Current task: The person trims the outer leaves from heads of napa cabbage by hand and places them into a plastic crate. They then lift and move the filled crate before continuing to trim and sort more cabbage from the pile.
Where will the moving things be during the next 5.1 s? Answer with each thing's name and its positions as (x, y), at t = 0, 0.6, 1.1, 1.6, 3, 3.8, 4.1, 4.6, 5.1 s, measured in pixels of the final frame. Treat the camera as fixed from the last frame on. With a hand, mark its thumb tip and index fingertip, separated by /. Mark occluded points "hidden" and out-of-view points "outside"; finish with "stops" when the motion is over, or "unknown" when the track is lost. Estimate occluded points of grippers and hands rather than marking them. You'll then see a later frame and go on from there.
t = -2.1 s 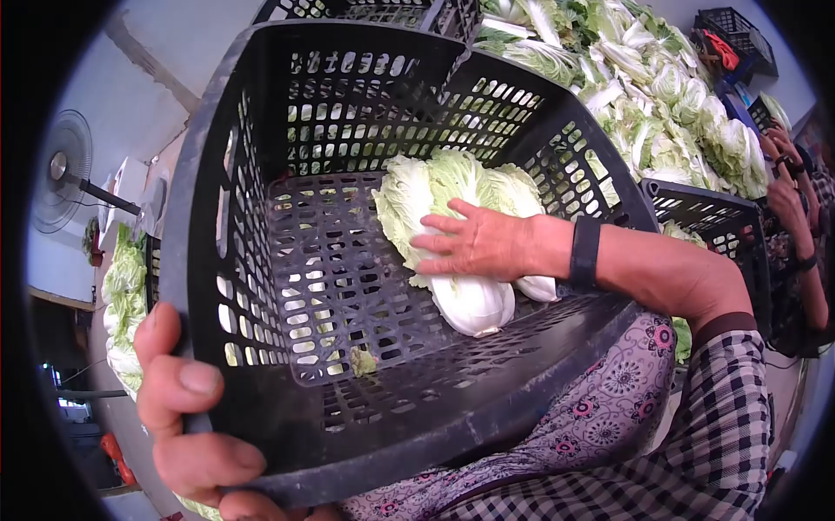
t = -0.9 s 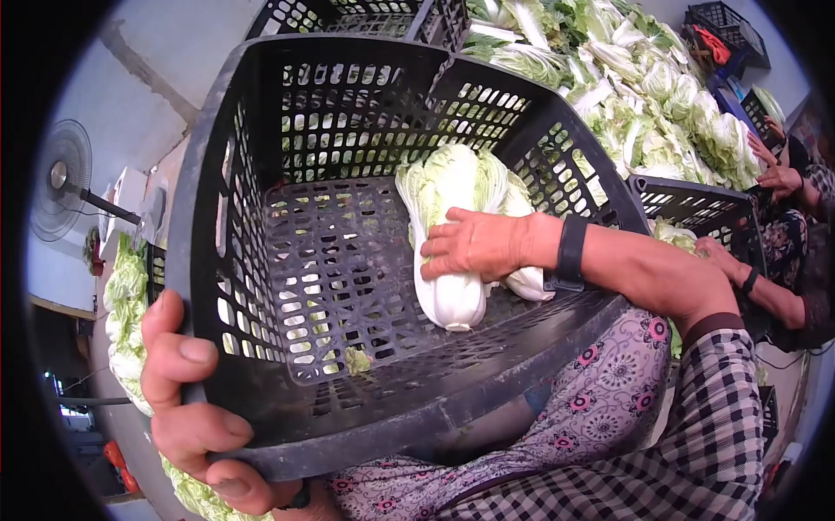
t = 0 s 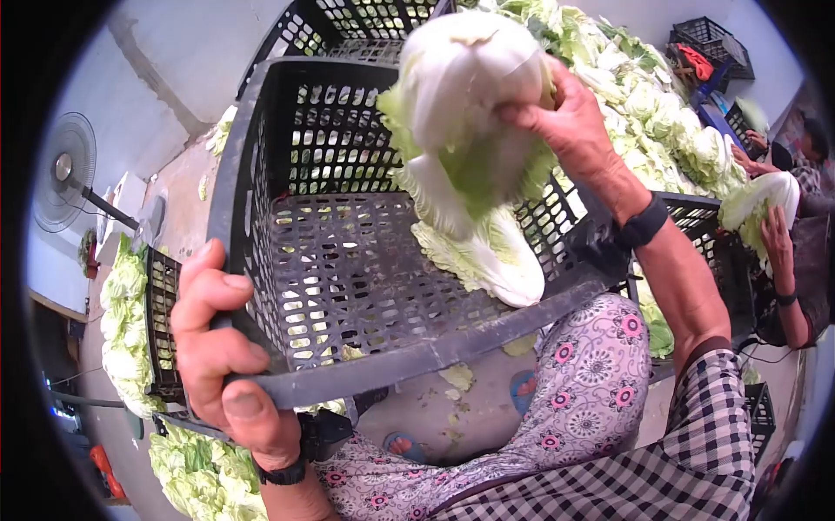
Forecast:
large napa cabbage: (470, 115) (685, 137) (725, 202) (664, 268) (588, 204) (588, 204) hidden hidden hidden
pale napa cabbage with loose leaf: (489, 254) (489, 254) (489, 254) (489, 254) (478, 245) (471, 211) (465, 170) (582, 182) (635, 183)
black plastic crate with cracked rim: (385, 247) (419, 270) (453, 265) (453, 251) (383, 237) (378, 230) (396, 238) (407, 260) (455, 251)
left hand: (238, 418)/(253, 352) (245, 392)/(255, 350) (233, 365)/(244, 357) (221, 365)/(232, 353) (212, 427)/(235, 369) (253, 418)/(224, 361) (214, 386)/(229, 350) (231, 404)/(242, 352) (228, 373)/(239, 341)
right hand: (500, 114)/(512, 59) (711, 100)/(695, 77) (778, 215)/(768, 200) (715, 264)/(707, 270) (491, 247)/(508, 236) (485, 213)/(476, 197) (493, 177)/(482, 149) (610, 164)/(597, 150) (664, 196)/(658, 170)

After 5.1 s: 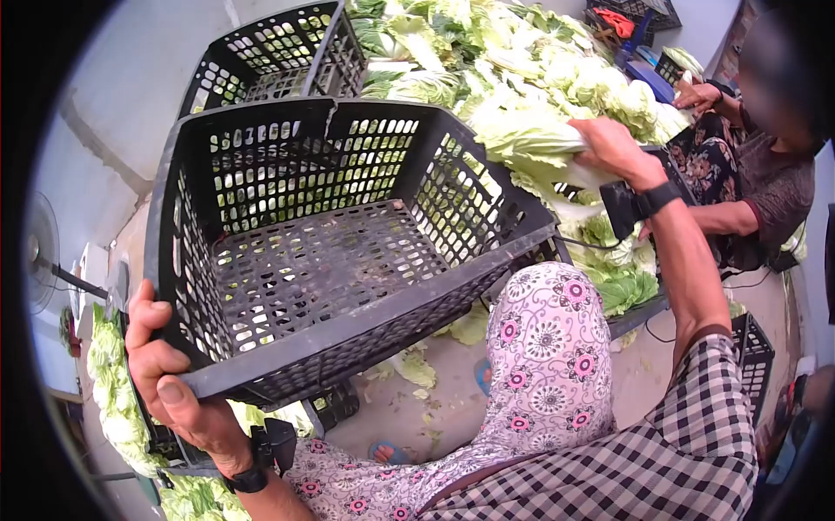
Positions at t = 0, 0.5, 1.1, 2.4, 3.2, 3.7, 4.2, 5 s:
pale napa cabbage with loose leaf: (541, 147) (530, 130) (570, 151) (603, 237) stops
black plastic crate with cracked rim: (333, 254) (389, 250) (438, 248) (409, 242) (280, 286) (683, 201) (793, 355) (779, 395)
left hand: (162, 381)/(175, 361) (159, 385)/(179, 371) (159, 415)/(132, 307) (141, 431)/(94, 359) (128, 415)/(100, 317) (126, 419)/(75, 318) outside (817, 354)/(829, 221)
right hand: (583, 153)/(570, 129) (569, 130)/(556, 109) (610, 169)/(605, 144) (625, 178)/(619, 160) (554, 145)/(537, 139) (702, 178)/(686, 152) (815, 332)/(824, 299) unknown

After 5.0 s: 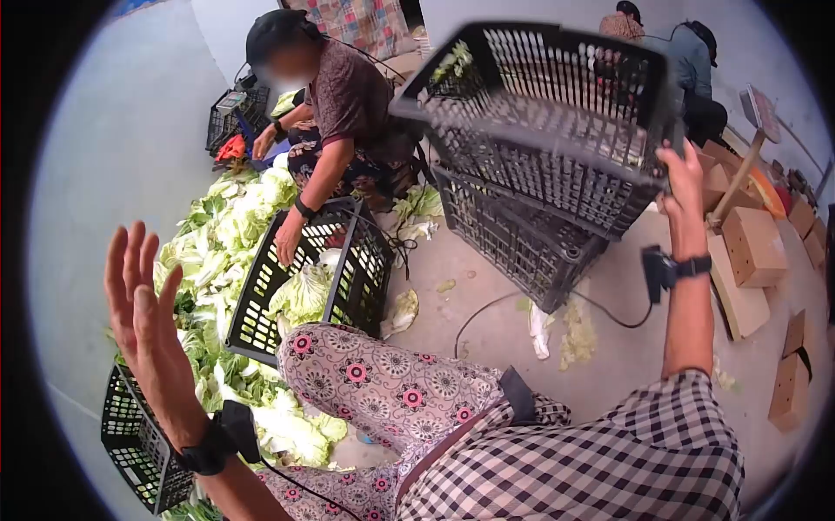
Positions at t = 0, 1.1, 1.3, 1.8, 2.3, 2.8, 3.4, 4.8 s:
black plastic crate with cracked rim: (548, 124) (507, 119) stops
black plastic crate: (515, 241) (510, 214) (510, 199) (520, 193) (476, 192) stops
left hand: (134, 283)/(123, 229) (188, 364)/(190, 347) (201, 353)/(204, 340) (144, 444)/(139, 417) unknown
right hand: (662, 144)/(666, 131) (535, 216)/(537, 215) (533, 199)/(536, 197) (519, 219)/(524, 215) (419, 301)/(413, 297) (228, 441)/(225, 436) (243, 486)/(249, 483) (234, 472)/(237, 468)

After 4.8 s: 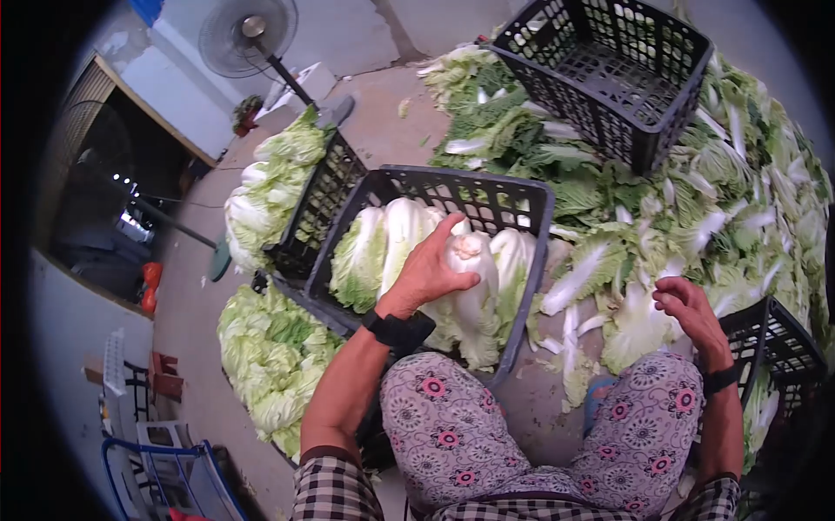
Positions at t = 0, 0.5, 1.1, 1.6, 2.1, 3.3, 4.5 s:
long white napa cabbage: (470, 289) (653, 421) (742, 254) hidden (761, 398) (757, 388) hidden
leafy green napa cabbage: (359, 258) (359, 258) (359, 258) (359, 258) (359, 258) (359, 258) (419, 202)
black plastic crate of cabbages: (433, 271) (433, 271) (433, 271) (433, 271) (433, 271) (496, 244) (490, 247)
left hand: (475, 279)/(460, 216) (641, 343)/(563, 82) (614, 288)/(605, 222) (603, 271)/(601, 245) (588, 280)/(587, 258) (593, 267)/(592, 247) (439, 198)/(420, 172)
right hand: (664, 297)/(659, 288) (695, 395)/(732, 225) (732, 313)/(741, 226) unknown

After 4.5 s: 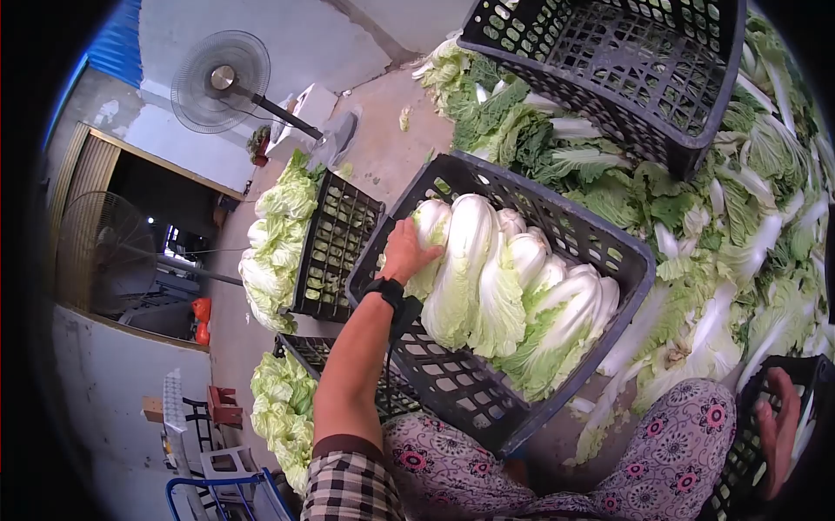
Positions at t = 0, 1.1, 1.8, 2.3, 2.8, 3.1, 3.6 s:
leafy green napa cabbage: (424, 245) (541, 303) hidden hidden hidden hidden hidden
left hand: (436, 249)/(411, 221) (540, 429)/(488, 258) outside/(520, 482) (503, 364)/(530, 314) (547, 381)/(563, 336) (554, 394)/(572, 349) (503, 331)/(523, 301)
right hand: (767, 409)/(781, 377) (714, 438)/(763, 281) unknown

